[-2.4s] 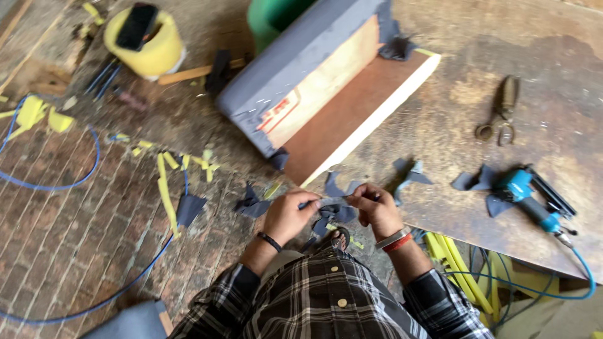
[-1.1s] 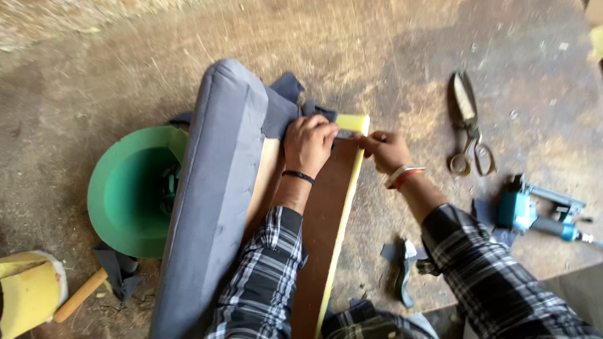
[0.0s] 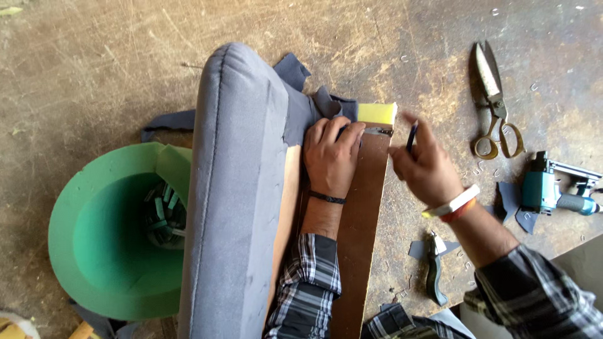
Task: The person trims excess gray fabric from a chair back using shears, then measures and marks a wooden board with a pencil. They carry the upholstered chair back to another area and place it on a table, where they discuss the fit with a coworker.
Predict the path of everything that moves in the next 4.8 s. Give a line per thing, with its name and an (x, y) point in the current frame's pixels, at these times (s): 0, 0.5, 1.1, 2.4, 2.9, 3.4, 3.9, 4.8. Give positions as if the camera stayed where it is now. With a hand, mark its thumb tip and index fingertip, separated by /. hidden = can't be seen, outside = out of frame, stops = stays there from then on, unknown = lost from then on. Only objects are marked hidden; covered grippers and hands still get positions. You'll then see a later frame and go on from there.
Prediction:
small blue tape measure: (347, 129) (346, 130) (345, 130) (350, 144) (329, 338) outside outside outside
dark blue marking pencil: (412, 137) (426, 147) (409, 144) (460, 187) (389, 311) (356, 332) outside outside
left hand: (359, 133)/(360, 126) (358, 133)/(361, 125) (358, 133)/(360, 125) (367, 146)/(370, 140) (337, 324)/(337, 321) outside outside outside
right hand: (393, 154)/(408, 131) (406, 136)/(390, 138) (387, 140)/(391, 138) (442, 163)/(428, 153) (369, 320)/(368, 311) outside/(343, 333) outside outside

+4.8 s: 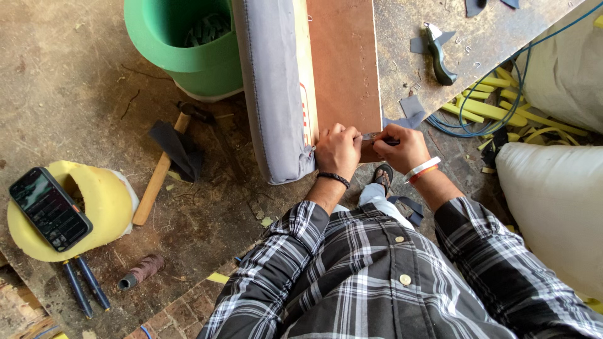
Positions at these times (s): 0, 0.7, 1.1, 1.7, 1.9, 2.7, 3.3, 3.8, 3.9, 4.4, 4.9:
small blue tape measure: (356, 138) (353, 138) (351, 137) hidden hidden (248, 145) stops
dark blue marking pencil: (390, 140) (439, 153) (432, 150) (422, 123) (413, 123) (340, 110) (161, 228) (137, 291) (150, 284) (133, 317) hidden
long wooden strip: hidden hidden hidden hidden hidden outside outside outside outside outside (410, 41)
left hand: (361, 138)/(356, 138) (359, 135)/(354, 136) (362, 131)/(361, 130) (290, 179)/(290, 175) (283, 138)/(268, 124) (252, 196)/(241, 189) outside outside outside (173, 313)/(151, 311) (357, 219)/(346, 194)
right hand: (378, 143)/(380, 140) (432, 137)/(420, 136) (415, 144)/(411, 142) (408, 119)/(402, 120) (399, 119)/(392, 121) (320, 112)/(316, 115) (152, 247)/(149, 247) (130, 308)/(129, 301) (143, 301)/(143, 294) outside/(110, 334) (376, 198)/(388, 189)

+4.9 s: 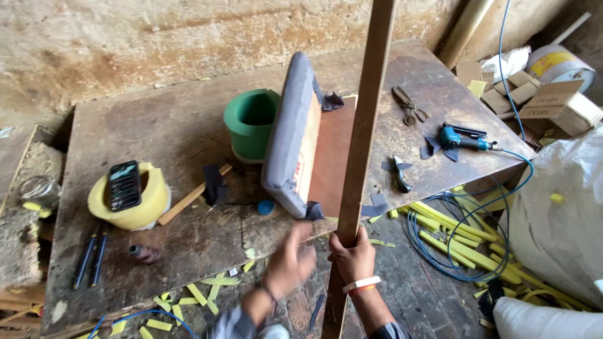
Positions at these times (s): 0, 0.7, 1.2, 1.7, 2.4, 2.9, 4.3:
dark blue marking pencil: hidden hidden (345, 247) (341, 248) (356, 254) (350, 260) (352, 255)
long wooden strip: (361, 151) (344, 155) (340, 160) (334, 158) (338, 170) (333, 189) (332, 181)
left hand: (316, 246)/(313, 228) (344, 173)/(344, 134) (340, 175)/(339, 134) (332, 172)/(333, 133) (341, 174)/(337, 138) (337, 176)/(337, 137) (335, 175)/(335, 136)
right hand: (331, 232)/(341, 232) (319, 252)/(346, 233) (320, 251)/(343, 230) (315, 251)/(338, 228) (330, 244)/(346, 241) (335, 249)/(335, 254) (338, 248)/(337, 251)

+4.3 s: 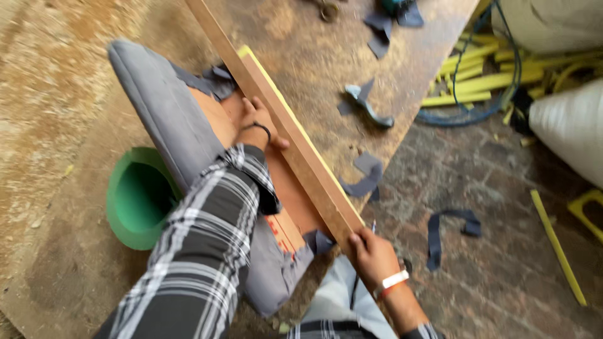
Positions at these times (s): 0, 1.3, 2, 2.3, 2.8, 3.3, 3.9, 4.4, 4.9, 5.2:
dark blue marking pencil: (373, 228) hidden (239, 46) (296, 128) (370, 227) (413, 189) (390, 56) hidden hidden hidden
long wooden strip: (290, 151) (270, 114) (233, 77) (258, 110) (305, 179) (299, 119) outside (242, 226) stops
left hand: (288, 144)/(250, 96) (291, 144)/(253, 93) (286, 143)/(254, 99) (288, 141)/(258, 100) (288, 147)/(258, 96) (282, 120)/(268, 104) (325, 226)/(311, 205) (233, 298)/(236, 293) (205, 329)/(192, 328) (212, 290)/(196, 286)
right hand: (353, 236)/(354, 235) (347, 133)/(333, 134) (234, 50)/(235, 47) (290, 130)/(294, 130) (377, 231)/(373, 232) (417, 193)/(417, 194) (390, 57)/(396, 51) (304, 107)/(306, 93) (305, 151)/(304, 145) (343, 146)/(341, 138)

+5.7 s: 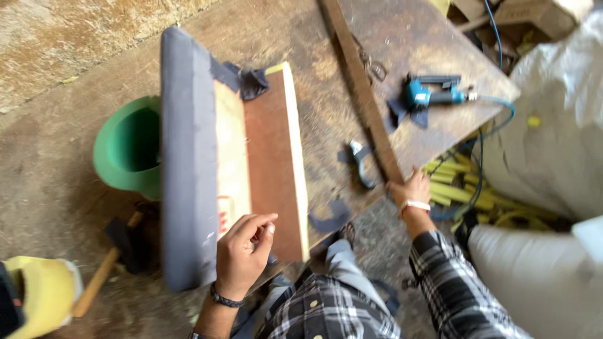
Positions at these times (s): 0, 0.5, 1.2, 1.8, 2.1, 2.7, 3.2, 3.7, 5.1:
gray upholstered wooden chair back: (231, 160) (231, 160) (231, 143) (237, 155) (231, 158) (231, 169) stops
small blue tape measure: hidden hidden hidden (197, 248) (133, 251) (329, 209) (333, 182) (333, 191) hidden
long wooden strip: (366, 99) (412, 78) (364, 123) stops
left hand: (271, 225)/(272, 216) (327, 188)/(325, 179) (209, 234)/(165, 232) (223, 259)/(209, 239) (141, 248)/(133, 239) (286, 215)/(281, 216) (280, 212)/(265, 192) (287, 212)/(271, 192) (171, 251)/(148, 239)
right hand: (387, 186)/(414, 166) (424, 161)/(436, 154) (282, 173)/(276, 160) (224, 225)/(219, 223) (200, 254)/(189, 237) (317, 215)/(318, 210) (329, 182)/(327, 182) (328, 188)/(333, 190) (317, 304)/(321, 305)

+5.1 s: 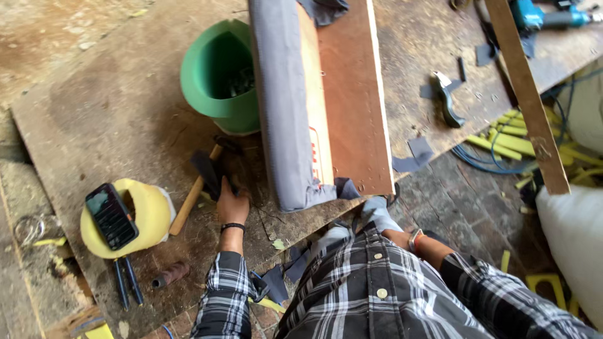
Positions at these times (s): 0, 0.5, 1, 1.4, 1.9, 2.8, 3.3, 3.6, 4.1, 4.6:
gray upholstered wooden chair back: (320, 104) (318, 99) (331, 73) (322, 104) outside outside outside outside outside outside
left hand: (244, 186)/(222, 174) (289, 142)/(258, 123) (319, 134)/(270, 114) (344, 202)/(291, 197) outside outside outside outside outside outside
right hand: (381, 245)/(384, 247) (374, 231)/(379, 229) (402, 165)/(402, 166) (372, 111)/(355, 112) (341, 283)/(310, 273) outside outside outside outside outside

